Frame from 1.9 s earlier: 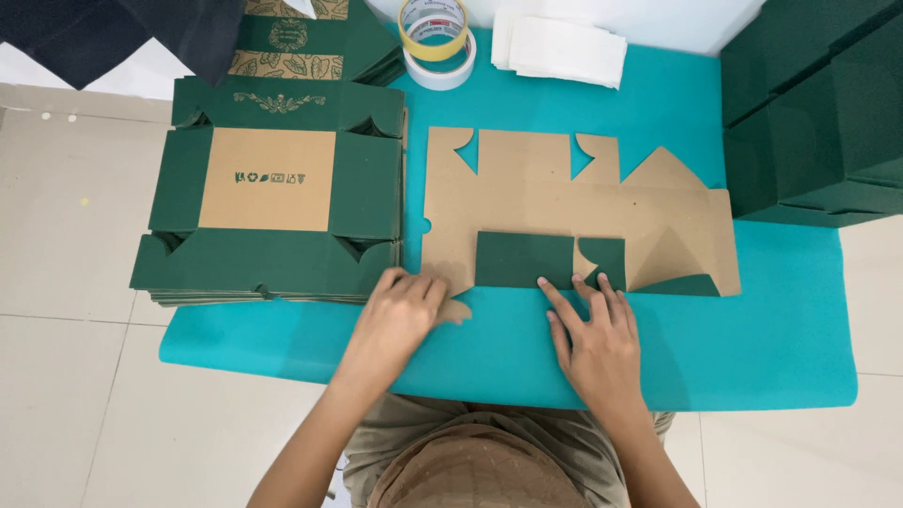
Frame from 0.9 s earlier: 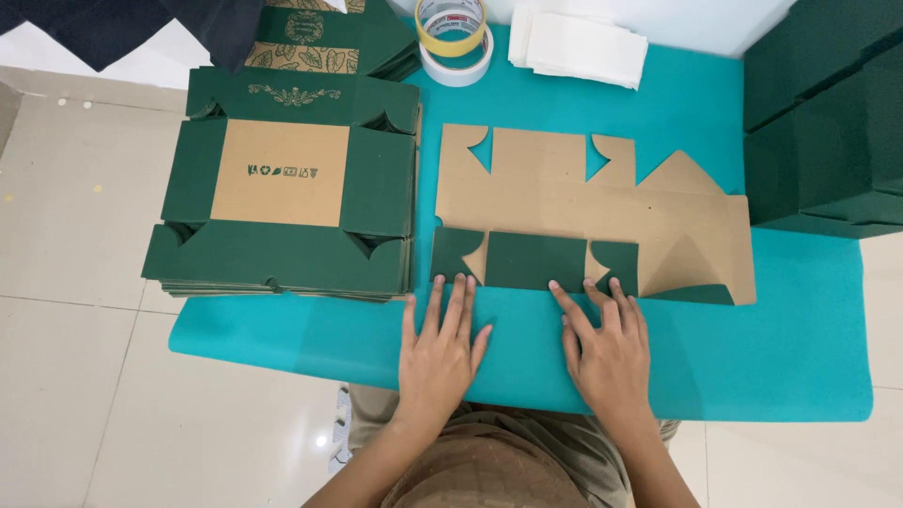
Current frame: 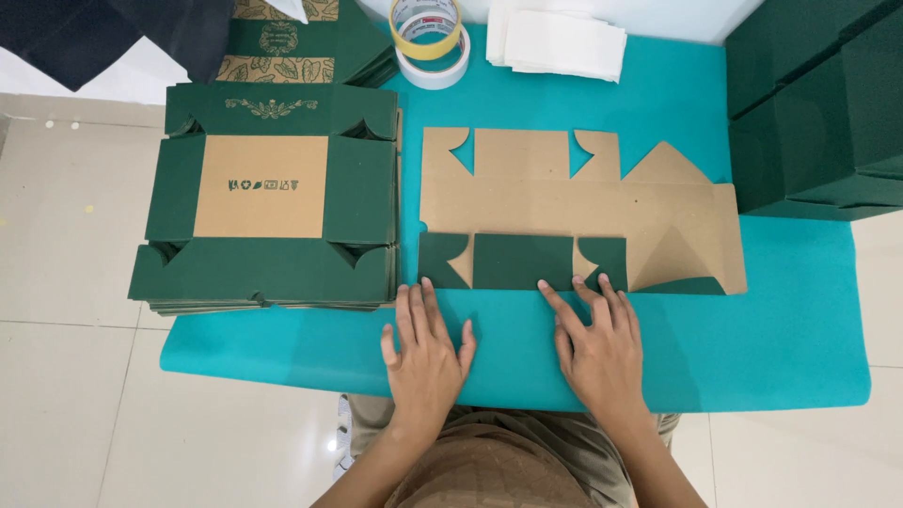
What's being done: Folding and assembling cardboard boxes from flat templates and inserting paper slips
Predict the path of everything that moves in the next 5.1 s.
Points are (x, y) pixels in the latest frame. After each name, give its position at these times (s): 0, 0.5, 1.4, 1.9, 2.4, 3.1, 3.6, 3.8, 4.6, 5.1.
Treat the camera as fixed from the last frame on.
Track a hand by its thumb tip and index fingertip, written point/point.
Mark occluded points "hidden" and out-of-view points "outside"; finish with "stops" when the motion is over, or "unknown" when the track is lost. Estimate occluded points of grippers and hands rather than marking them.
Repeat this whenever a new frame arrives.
green and brown cardboard box template: (576, 213) (582, 216) (597, 223) (588, 230) (580, 231) (581, 225) (557, 222) (568, 229) (578, 227) (577, 226)
left hand: (469, 321)/(423, 280) (450, 294)/(410, 259) (475, 230)/(452, 178) (544, 175)/(483, 100) (541, 179)/(519, 112) (509, 356)/(532, 345) (402, 220)/(406, 224) (424, 251)/(429, 242) (483, 329)/(469, 270) (473, 263)/(461, 238)
right hand: (560, 319)/(546, 286) (561, 320)/(552, 288) (667, 335)/(668, 330) (535, 358)/(543, 349) (625, 240)/(632, 216) (649, 108)/(643, 104) (716, 212)/(717, 205) (737, 249)/(737, 243) (499, 306)/(499, 260) (502, 268)/(510, 266)

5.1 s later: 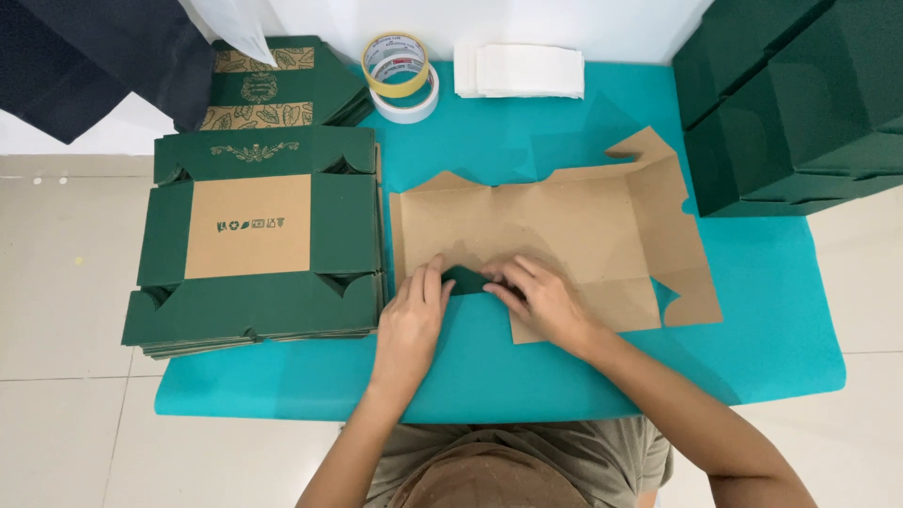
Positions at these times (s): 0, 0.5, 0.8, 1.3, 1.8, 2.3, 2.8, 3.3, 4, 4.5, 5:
left hand: (455, 283)/(441, 260) (490, 328)/(471, 286) (488, 333)/(474, 288) (449, 312)/(467, 276) (445, 312)/(419, 278) (468, 313)/(440, 285) (477, 324)/(474, 284) (484, 333)/(500, 284) (495, 332)/(505, 299) (517, 330)/(529, 284) (520, 334)/(514, 285)
right hand: (484, 286)/(492, 283) (491, 283)/(496, 259) (498, 310)/(491, 283) (493, 319)/(490, 278) (498, 323)/(497, 276) (511, 316)/(501, 290) (513, 319)/(502, 290) (565, 310)/(552, 281) (578, 318)/(548, 298) (577, 314)/(545, 286) (581, 310)/(552, 285)

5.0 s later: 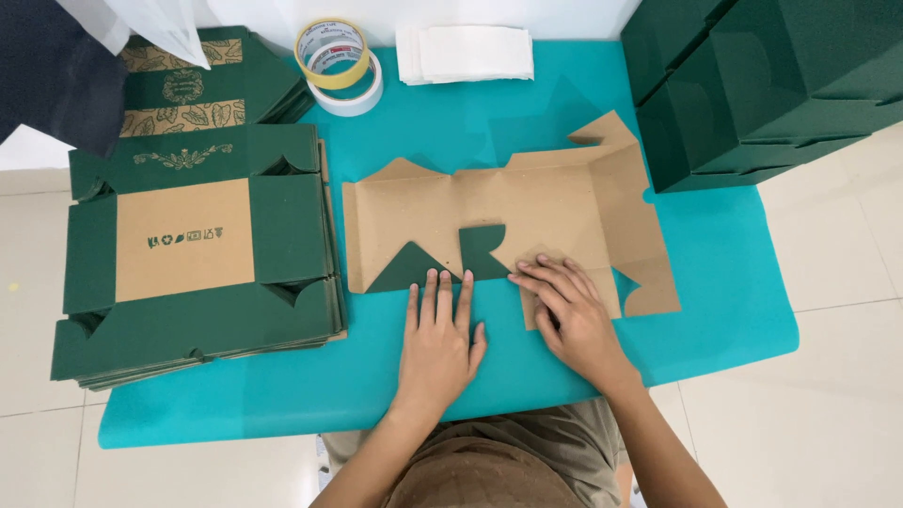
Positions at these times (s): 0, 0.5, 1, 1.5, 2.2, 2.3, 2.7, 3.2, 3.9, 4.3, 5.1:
left hand: (480, 328)/(470, 278) (480, 322)/(469, 278) (504, 335)/(515, 295) (510, 330)/(522, 291) (518, 321)/(532, 273) stops
right hand: (539, 299)/(508, 275) (514, 303)/(499, 281) (552, 290)/(536, 279) (623, 279)/(601, 263) (600, 255)/(617, 235) (602, 256)/(622, 231) (572, 292)/(549, 279) (577, 293)/(565, 279) (614, 316)/(627, 261) (637, 285)/(649, 263) (629, 248)/(656, 239)

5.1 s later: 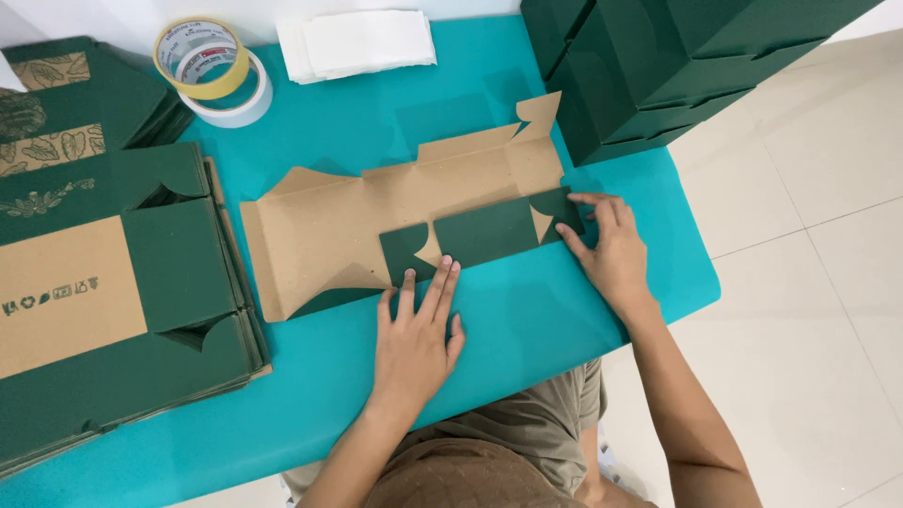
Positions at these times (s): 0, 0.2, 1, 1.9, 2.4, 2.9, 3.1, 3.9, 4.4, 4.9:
green and brown cardboard box template: (415, 220) (412, 221) (411, 221) (412, 207) (319, 228) (321, 223) (318, 224) (301, 232) (299, 232) (292, 232)
left hand: (453, 319)/(456, 267) (452, 319)/(456, 266) (449, 319)/(453, 269) (316, 290)/(312, 283) (197, 330)/(196, 324) (380, 275)/(363, 236) (376, 272)/(362, 236) (384, 266)/(382, 263) stops
right hand: (554, 226)/(577, 213) (552, 224)/(572, 225) (556, 233)/(572, 192) (575, 226)/(577, 193) (501, 240)/(498, 204) (498, 243)/(508, 214) (504, 249)/(512, 228) (452, 242)/(460, 242) (449, 245)/(434, 244) (425, 263)/(425, 255)

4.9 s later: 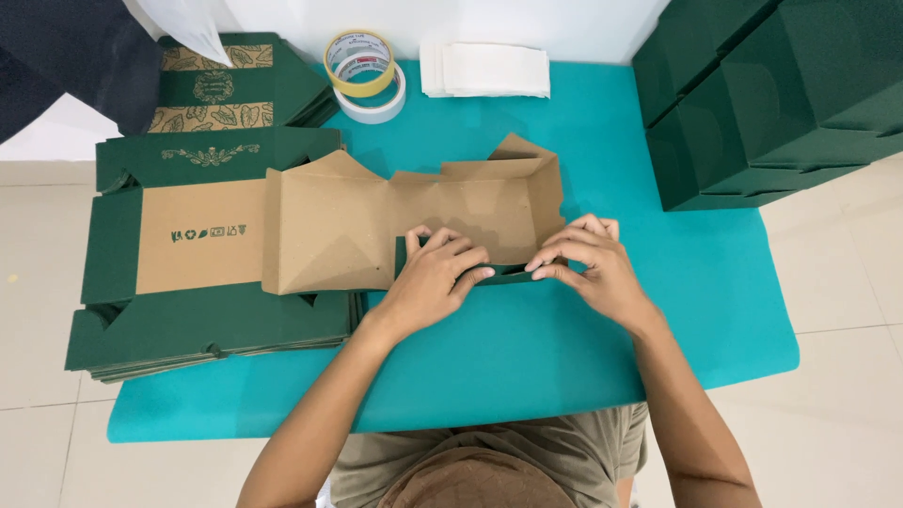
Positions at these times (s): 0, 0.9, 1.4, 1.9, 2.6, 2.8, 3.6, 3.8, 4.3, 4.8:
left hand: (488, 270)/(485, 269) (487, 272)/(483, 272) (489, 274)/(488, 273) (494, 277)/(485, 272) (430, 281)/(403, 254) (423, 290)/(414, 285) (455, 292)/(462, 285) (467, 287)/(471, 280) (459, 286)/(489, 268) (483, 292)/(508, 265)
right hand: (530, 271)/(531, 264) (541, 261)/(533, 261) (534, 268)/(532, 263) (539, 261)/(535, 261) (547, 266)/(544, 269) (546, 263)/(547, 268) (536, 269)/(543, 277) (531, 275)/(542, 281) (531, 277)/(537, 279) (529, 278)/(531, 281)

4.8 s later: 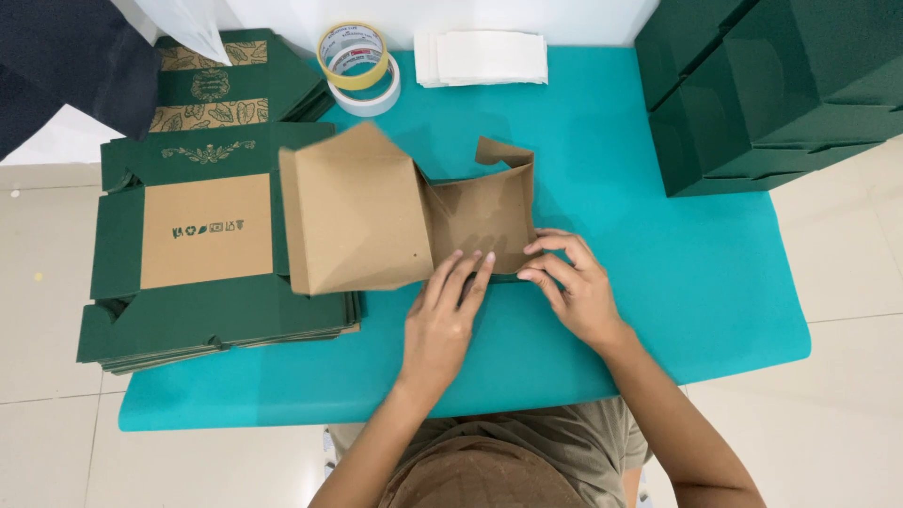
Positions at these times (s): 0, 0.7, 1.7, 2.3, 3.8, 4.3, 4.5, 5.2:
green and brown cardboard box template: (412, 214) (413, 216) (484, 197) (553, 222) (536, 220) (536, 219) (540, 219) (550, 220)
left hand: (474, 283)/(497, 254) (500, 349)/(474, 300) (455, 274)/(427, 209) (474, 207)/(470, 170) (453, 287)/(437, 283) (453, 286)/(438, 284) (464, 301)/(457, 294) (481, 304)/(474, 297)
right hand: (520, 268)/(523, 270) (562, 234)/(556, 209) (560, 307)/(559, 268) (481, 370)/(487, 318) (585, 293)/(581, 293) (583, 295)/(577, 294) (566, 295)/(566, 291) (542, 290)/(550, 294)

